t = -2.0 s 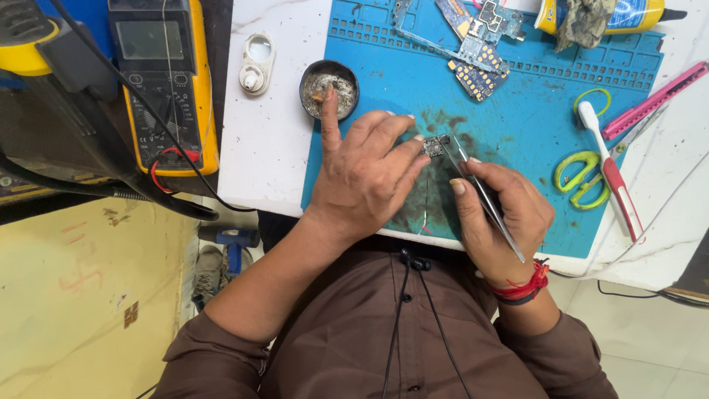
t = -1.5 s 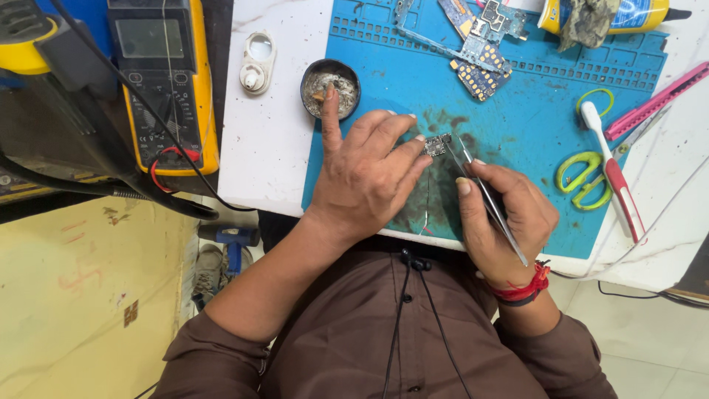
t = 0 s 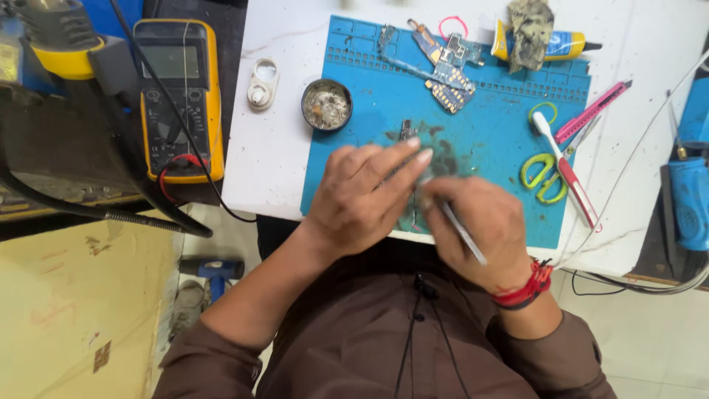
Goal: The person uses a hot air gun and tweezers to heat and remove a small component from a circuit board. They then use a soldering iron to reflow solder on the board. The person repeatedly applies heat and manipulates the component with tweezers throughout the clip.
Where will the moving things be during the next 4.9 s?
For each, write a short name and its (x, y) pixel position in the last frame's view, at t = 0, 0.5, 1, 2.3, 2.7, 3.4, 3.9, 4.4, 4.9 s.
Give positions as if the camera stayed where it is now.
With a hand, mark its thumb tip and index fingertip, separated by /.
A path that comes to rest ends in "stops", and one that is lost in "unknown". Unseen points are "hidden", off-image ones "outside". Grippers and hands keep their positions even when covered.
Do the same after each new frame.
metal tweezers: (454, 222) (217, 256) (90, 369) (357, 137) stops
narrow phone circuit board: (408, 135) (390, 174) (390, 174) (398, 140) stops
left hand: (407, 187)/(423, 155) (284, 223)/(272, 211) (163, 326)/(129, 307) (390, 127)/(383, 119) stops
right hand: (430, 198)/(430, 182) (256, 33)/outside unknown

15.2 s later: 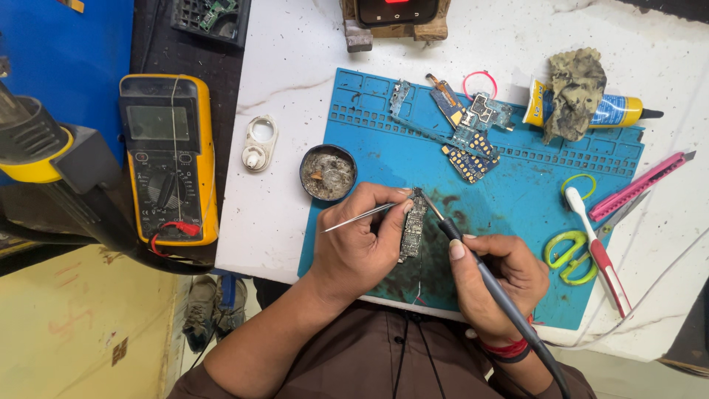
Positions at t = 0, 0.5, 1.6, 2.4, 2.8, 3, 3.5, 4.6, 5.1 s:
metal tweezers: (368, 214) (369, 213) (348, 211) (193, 368) (252, 373) (291, 361) (354, 346) (376, 339) (385, 338)
narrow phone circuit board: (413, 226) (414, 226) (413, 267) stops
grey soldering iron: (487, 276) (488, 276) (504, 304) hidden hidden hidden hidden hidden hidden
left hand: (406, 202)/(397, 197) (406, 203)/(397, 197) (394, 204)/(385, 194) (250, 342)/(233, 333) (314, 357)/(297, 349) (347, 357)/(334, 347) (407, 363)/(393, 350) (419, 360)/(406, 345) (425, 359)/(415, 342)
right hand: (461, 244)/(472, 241) (461, 245)/(472, 240) (471, 256)/(484, 253) unknown

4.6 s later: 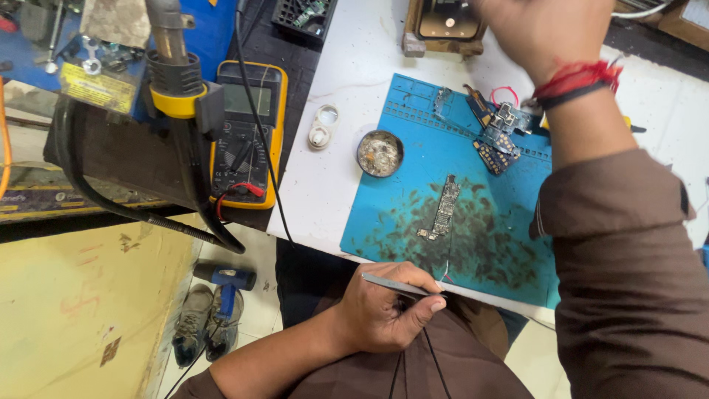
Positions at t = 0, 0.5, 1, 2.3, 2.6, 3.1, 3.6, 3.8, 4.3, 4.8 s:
metal tweezers: (403, 287) (410, 288) (411, 284) (543, 246) (504, 282) (370, 229) (447, 218) (474, 215) (475, 220) (474, 223)
narrow phone circuit board: (445, 207) (445, 207) (445, 207) (445, 207) (445, 207) (445, 207) (445, 207) (445, 207) (436, 197) (429, 188)
black and yellow hot air gun: (179, 112) (179, 112) (179, 112) (179, 112) (154, 87) (423, 208) (418, 210) (392, 232) (363, 190) (394, 47)
left hand: (441, 304)/(430, 291) (446, 306)/(437, 290) (447, 301)/(437, 286) (180, 183)/(161, 171) (176, 167)/(161, 162) (352, 262)/(320, 238) (306, 274)/(292, 197) (259, 253)/(236, 214) (362, 179)/(337, 182) (396, 45)/(374, 75)

